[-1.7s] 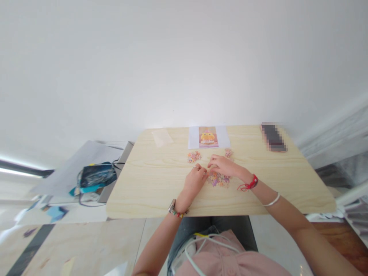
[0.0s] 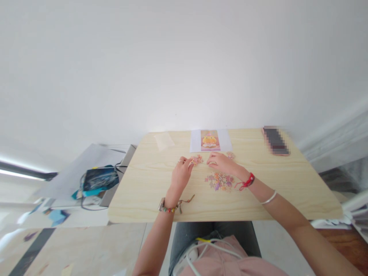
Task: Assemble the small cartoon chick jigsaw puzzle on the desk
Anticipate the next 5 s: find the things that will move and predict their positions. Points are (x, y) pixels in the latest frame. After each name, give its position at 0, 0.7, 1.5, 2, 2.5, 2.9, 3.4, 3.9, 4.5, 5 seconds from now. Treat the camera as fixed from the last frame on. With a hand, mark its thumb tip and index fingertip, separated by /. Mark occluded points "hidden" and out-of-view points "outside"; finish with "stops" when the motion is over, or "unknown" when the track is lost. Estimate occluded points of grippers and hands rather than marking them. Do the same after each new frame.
pink jigsaw piece: hidden (211, 170) (213, 169) (224, 165) (229, 161) hidden hidden hidden hidden hidden
pink jigsaw piece: hidden hidden hidden hidden hidden hidden (217, 177) (221, 170) (232, 163) hidden
left hand: (193, 165)/(193, 161) (209, 170)/(209, 173) (210, 170)/(211, 173) (222, 165)/(222, 167) (227, 162)/(227, 163) (210, 177)/(210, 175) (214, 178)/(215, 177) (218, 174)/(218, 170) (232, 166)/(230, 164) (208, 170)/(210, 166)
right hand: (209, 165)/(207, 166) (213, 166)/(214, 169) (218, 172)/(215, 169) (230, 168)/(227, 168) (236, 163)/(234, 164) (225, 177)/(222, 177) (221, 175)/(220, 177) (223, 169)/(222, 172) (236, 164)/(233, 166) (233, 166)/(230, 168)

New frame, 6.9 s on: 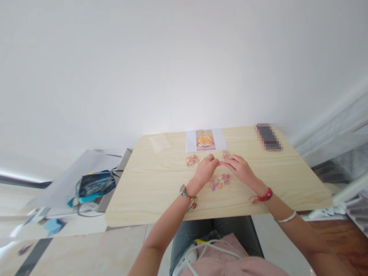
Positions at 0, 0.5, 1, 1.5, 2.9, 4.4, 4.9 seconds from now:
left hand: (219, 165)/(217, 166) (223, 161)/(222, 160) (208, 173)/(208, 172) (213, 171)/(214, 172) (218, 168)/(218, 169) (208, 175)/(207, 177) (206, 175)/(206, 175)
right hand: (225, 165)/(224, 165) (232, 161)/(231, 163) (216, 174)/(215, 175) (218, 169)/(218, 173) (224, 169)/(223, 170) (214, 174)/(212, 175) (212, 172)/(213, 173)

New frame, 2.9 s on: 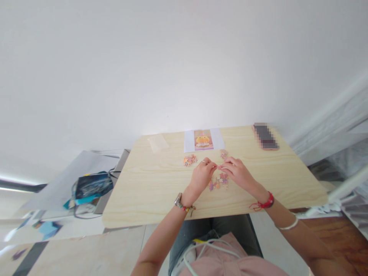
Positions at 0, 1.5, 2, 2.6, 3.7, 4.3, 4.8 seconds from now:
orange jigsaw piece: hidden (207, 172) (208, 172) (189, 159) hidden hidden hidden
pink jigsaw piece: hidden hidden hidden hidden (205, 173) (228, 155) hidden
left hand: (216, 167)/(216, 169) (207, 174)/(206, 176) (204, 175)/(204, 175) (186, 159)/(187, 159) (203, 175)/(204, 173) (225, 155)/(226, 153) (205, 169)/(207, 164)
right hand: (222, 169)/(221, 169) (212, 174)/(210, 174) (210, 172)/(211, 173) (191, 159)/(194, 159) (208, 175)/(206, 174) (231, 156)/(229, 155) (232, 157)/(229, 156)

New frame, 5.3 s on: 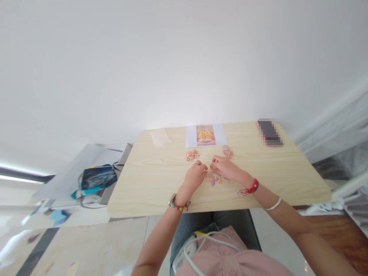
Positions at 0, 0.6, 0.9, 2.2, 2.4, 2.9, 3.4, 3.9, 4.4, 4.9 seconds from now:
pink jigsaw piece: (209, 169) (213, 163) (214, 163) (226, 151) hidden hidden hidden hidden hidden hidden
pink jigsaw piece: hidden hidden hidden hidden hidden (208, 172) (209, 169) (221, 155) hidden hidden
left hand: (205, 171)/(207, 170) (211, 164)/(211, 163) (211, 164)/(211, 168) (224, 152)/(223, 149) (209, 159)/(210, 153) (204, 176)/(205, 175) (207, 173)/(207, 173) (217, 158)/(217, 157) (214, 157)/(214, 153) (201, 174)/(201, 170)
right hand: (213, 170)/(212, 170) (216, 163)/(215, 165) (218, 162)/(213, 160) (230, 151)/(228, 151) (231, 159)/(227, 158) (212, 172)/(211, 174) (211, 172)/(212, 172) (222, 159)/(221, 157) (229, 159)/(226, 157) (215, 171)/(214, 168)

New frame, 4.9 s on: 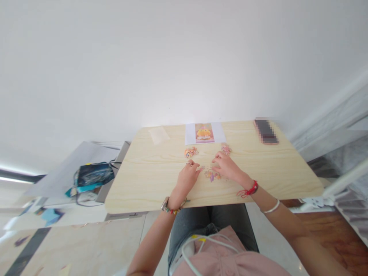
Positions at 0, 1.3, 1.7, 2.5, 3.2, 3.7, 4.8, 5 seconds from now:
orange jigsaw piece: (202, 169) (196, 151) hidden hidden hidden hidden hidden hidden
purple jigsaw piece: (212, 178) (212, 178) (212, 178) (212, 178) (212, 178) (212, 178) (210, 169) (209, 164)
left hand: (199, 171)/(199, 167) (194, 155)/(193, 153) (193, 167)/(193, 161) (202, 168)/(200, 166) (195, 164)/(195, 159) (204, 177)/(206, 174) (206, 172)/(208, 167) (205, 166)/(206, 163)
right hand: (214, 168)/(213, 165) (197, 153)/(197, 155) (203, 155)/(202, 155) (204, 167)/(205, 165) (199, 148)/(198, 149) (212, 173)/(210, 173) (212, 170)/(213, 168) (210, 165)/(211, 163)

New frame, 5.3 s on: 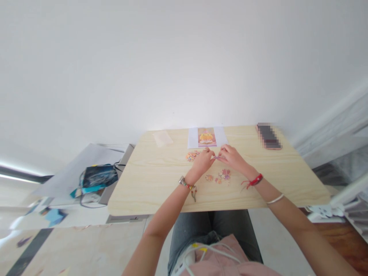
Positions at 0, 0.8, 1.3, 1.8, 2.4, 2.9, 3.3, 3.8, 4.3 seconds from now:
orange jigsaw piece: (209, 178) (209, 178) (210, 178) (209, 175) (210, 175) (209, 171) (203, 152) (202, 154) hidden
left hand: (214, 159)/(214, 156) (205, 176)/(206, 171) (206, 179)/(208, 177) (205, 180)/(207, 179) (209, 178)/(209, 178) (207, 174)/(206, 172) (200, 156)/(201, 155) (198, 159)/(199, 157) (206, 183)/(206, 179)
right hand: (218, 159)/(220, 157) (220, 175)/(218, 172) (212, 179)/(213, 179) (212, 179)/(210, 179) (213, 177)/(213, 179) (211, 176)/(211, 174) (202, 154)/(203, 155) (206, 157)/(204, 156) (209, 181)/(209, 179)

